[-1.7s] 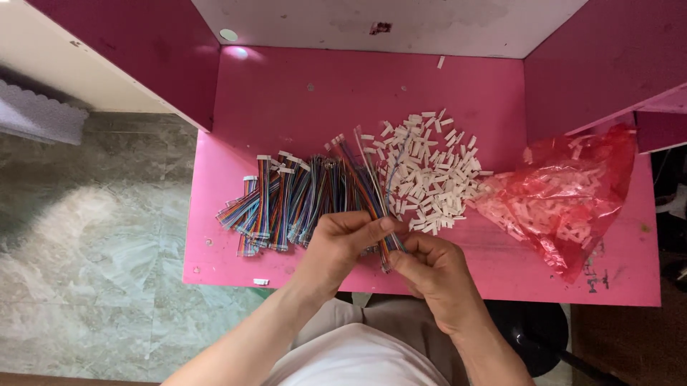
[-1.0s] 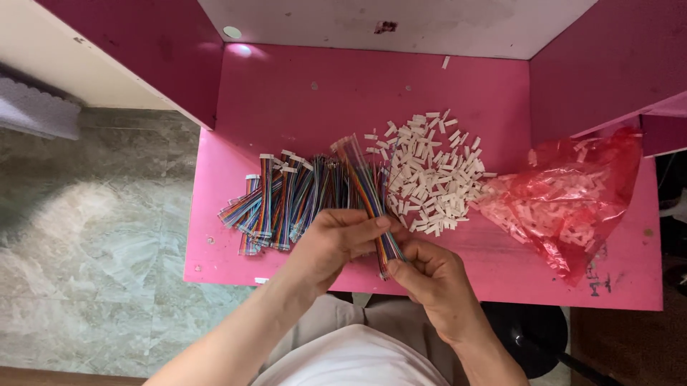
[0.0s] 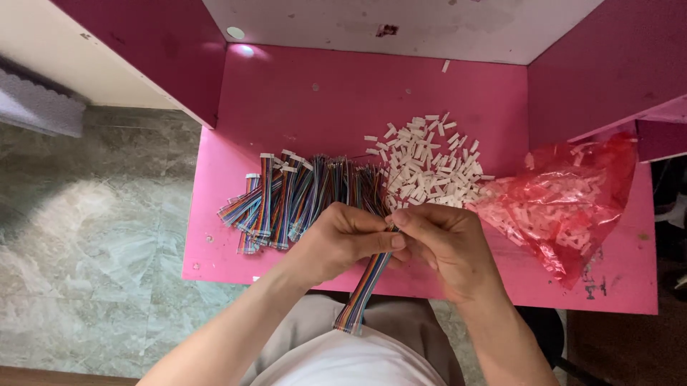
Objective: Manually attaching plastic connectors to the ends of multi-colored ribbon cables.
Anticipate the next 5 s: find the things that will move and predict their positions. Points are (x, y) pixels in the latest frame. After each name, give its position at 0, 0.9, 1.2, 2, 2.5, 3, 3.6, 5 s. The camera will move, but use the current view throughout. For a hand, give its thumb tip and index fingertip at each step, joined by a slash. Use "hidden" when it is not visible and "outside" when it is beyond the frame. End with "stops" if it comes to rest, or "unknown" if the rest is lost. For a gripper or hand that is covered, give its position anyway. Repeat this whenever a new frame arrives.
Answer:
multi-colored ribbon cable: (369, 274) (369, 274) (370, 276) (342, 258) (345, 280) (332, 278) (333, 275) (324, 267)
white plastic connector: hidden hidden hidden (399, 231) (396, 255) (395, 264) (395, 265) (378, 261)
left hand: (406, 244)/(384, 269) (397, 245)/(395, 256) (399, 245)/(392, 257) (373, 236)/(378, 234) (382, 272)/(389, 278) (376, 274)/(377, 283) (379, 275)/(379, 284) (365, 271)/(364, 282)
right hand: (403, 217)/(396, 222) (407, 218)/(396, 223) (400, 208)/(400, 243) (400, 245)/(393, 210) (407, 249)/(391, 236) (410, 265)/(396, 254) (409, 264)/(395, 254) (379, 269)/(376, 265)

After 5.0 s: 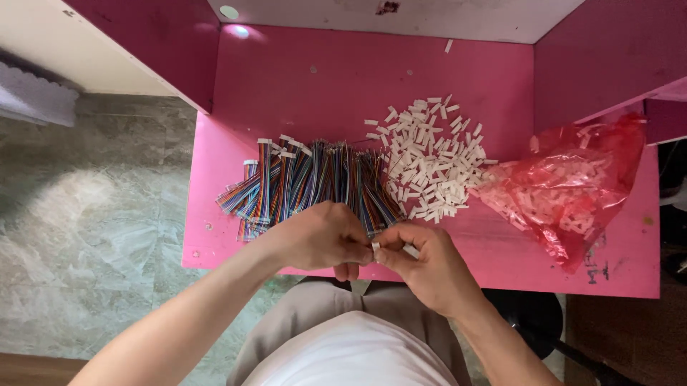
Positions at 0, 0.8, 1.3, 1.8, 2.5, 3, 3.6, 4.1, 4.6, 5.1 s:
multi-colored ribbon cable: (322, 257) (327, 245) (321, 232) (318, 226) (319, 230) (321, 236) (342, 261) (341, 264) (351, 270) (349, 260)
white plastic connector: (377, 251) (379, 234) (383, 233) (384, 232) (379, 231) (379, 233) (390, 235) (387, 234) (399, 221) (394, 225)
left hand: (364, 261)/(362, 272) (365, 248)/(351, 264) (368, 239)/(363, 241) (374, 239)/(371, 238) (362, 244)/(360, 243) (363, 249)/(364, 245) (371, 240)/(371, 242) (367, 244)/(370, 246) (360, 239)/(365, 242) (369, 228)/(374, 232)
right hand: (378, 259)/(375, 255) (379, 238)/(376, 234) (389, 233)/(383, 227) (389, 228)/(384, 223) (380, 231)/(377, 225) (380, 231)/(376, 226) (396, 237)/(386, 228) (395, 239)/(386, 233) (412, 227)/(403, 221) (401, 227)/(391, 220)

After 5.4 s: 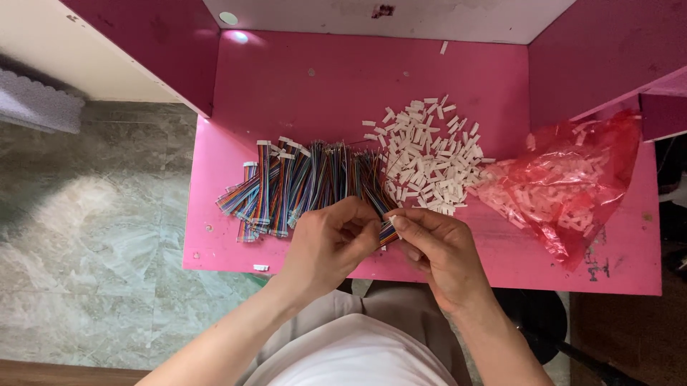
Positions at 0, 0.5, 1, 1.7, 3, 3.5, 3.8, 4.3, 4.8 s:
multi-colored ribbon cable: (348, 257) (343, 259) (341, 258) (261, 186) (256, 183) stops
white plastic connector: (393, 222) (386, 228) (386, 229) (264, 144) stops
multi-colored ribbon cable: hidden hidden hidden (375, 203) (363, 179) (360, 181) (362, 208) (363, 258) (358, 255)
left hand: (374, 230)/(373, 234) (373, 232)/(372, 237) (367, 231)/(365, 238) (272, 160)/(260, 145) (399, 226)/(389, 244) (360, 195)/(373, 192) (352, 171)/(362, 171) (397, 222)/(387, 236) (397, 215)/(398, 227)
right hand: (400, 222)/(390, 217) (390, 228)/(383, 226) (390, 228)/(382, 227) (368, 230)/(379, 229) (391, 234)/(382, 243) (384, 242)/(381, 246) (381, 255)/(370, 257) (409, 183)/(393, 216) (399, 194)/(402, 221)

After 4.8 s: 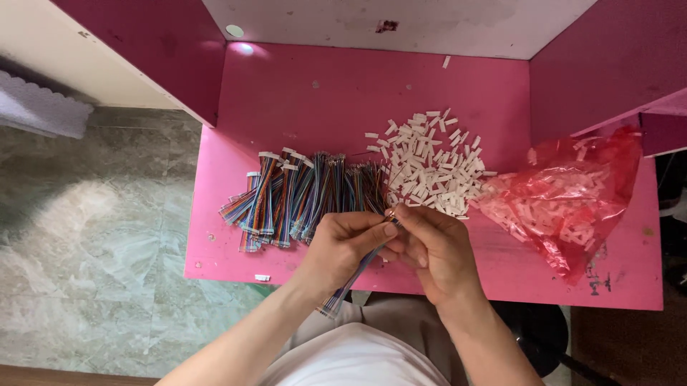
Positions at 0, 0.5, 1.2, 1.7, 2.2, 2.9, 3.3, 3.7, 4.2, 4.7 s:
multi-colored ribbon cable: (360, 266) (353, 264) (339, 268) (332, 276) (327, 270) (326, 269) (323, 272) (325, 268) (334, 255) (298, 213)
white plastic connector: hidden hidden (394, 245) (391, 249) (393, 253) (394, 255) (383, 252) (382, 258) (389, 245) (318, 183)
left hand: (398, 228)/(399, 240) (385, 227)/(390, 234) (382, 254)/(389, 256) (379, 269)/(382, 277) (377, 266)/(376, 273) (378, 267)/(381, 269) (375, 267)/(371, 277) (367, 266)/(364, 278) (372, 254)/(368, 267) (311, 200)/(317, 206)
right hand: (400, 207)/(403, 233) (400, 209)/(393, 220) (395, 262)/(379, 250) (407, 255)/(395, 242) (408, 255)/(394, 244) (406, 255)/(395, 246) (389, 260)/(385, 249) (385, 264)/(380, 255) (393, 246)/(390, 240) (411, 210)/(410, 204)

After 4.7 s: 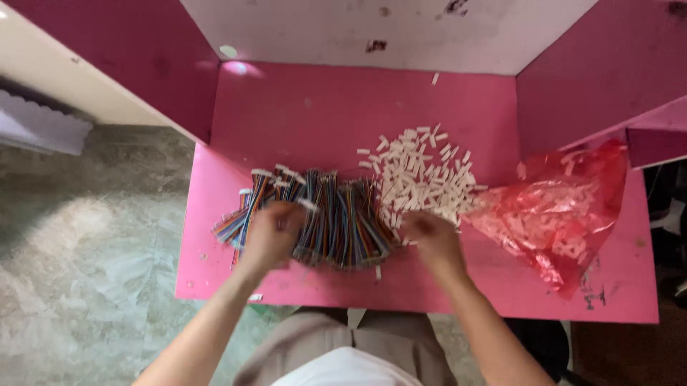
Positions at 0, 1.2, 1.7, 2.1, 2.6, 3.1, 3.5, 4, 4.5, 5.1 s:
multi-colored ribbon cable: (288, 234) (257, 226) stops
white plastic connector: (307, 204) (275, 186) stops
handful of white plastic connectors: hidden (466, 172) (458, 179) (391, 259) (384, 286) (388, 289) (386, 299) (389, 303) (391, 300) (395, 312)
multi-colored ribbon cable: hidden hidden hidden (333, 190) (349, 191) (337, 198) (331, 211) (335, 212) (339, 203) (335, 222)
left hand: (301, 220)/(307, 225) (340, 257)/(334, 254) (297, 176)/(299, 173) (308, 175)/(310, 165) (356, 248)/(368, 233) (353, 250)/(372, 243) (335, 222)/(352, 224) (339, 219)/(350, 223) (364, 250)/(370, 256) (325, 202)/(338, 208)
right hand: (400, 228)/(400, 221) (488, 160)/(480, 156) (462, 135)/(456, 150) (375, 218)/(355, 226) (363, 251)/(361, 263) (368, 257)/(365, 263) (359, 269)/(364, 283) (364, 268)/(366, 283) (368, 262)/(370, 277) (365, 279)/(364, 289)

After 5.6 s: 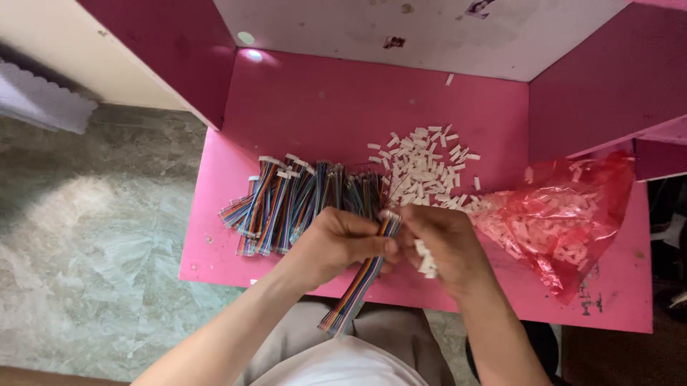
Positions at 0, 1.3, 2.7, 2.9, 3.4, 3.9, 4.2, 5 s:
handful of white plastic connectors: (426, 259) (406, 261) (427, 251) (431, 253) (433, 257) (432, 259) stops
multi-colored ribbon cable: (362, 276) (344, 266) (329, 259) (328, 257) (328, 255) (326, 260) stops
white plastic connector: hidden hidden (396, 233) (398, 237) (396, 238) (395, 245) (393, 248) (393, 253)
left hand: (391, 245)/(391, 249) (378, 231)/(382, 236) (379, 249)/(385, 249) (378, 252)/(382, 253) (374, 253)/(380, 254) (374, 259)/(380, 260) stops
right hand: (408, 208)/(409, 238) (389, 207)/(377, 226) (408, 231)/(395, 226) (410, 237)/(397, 228) (409, 239)/(397, 227) (406, 246)/(397, 233) (404, 247)/(396, 237) (405, 251)/(394, 240)

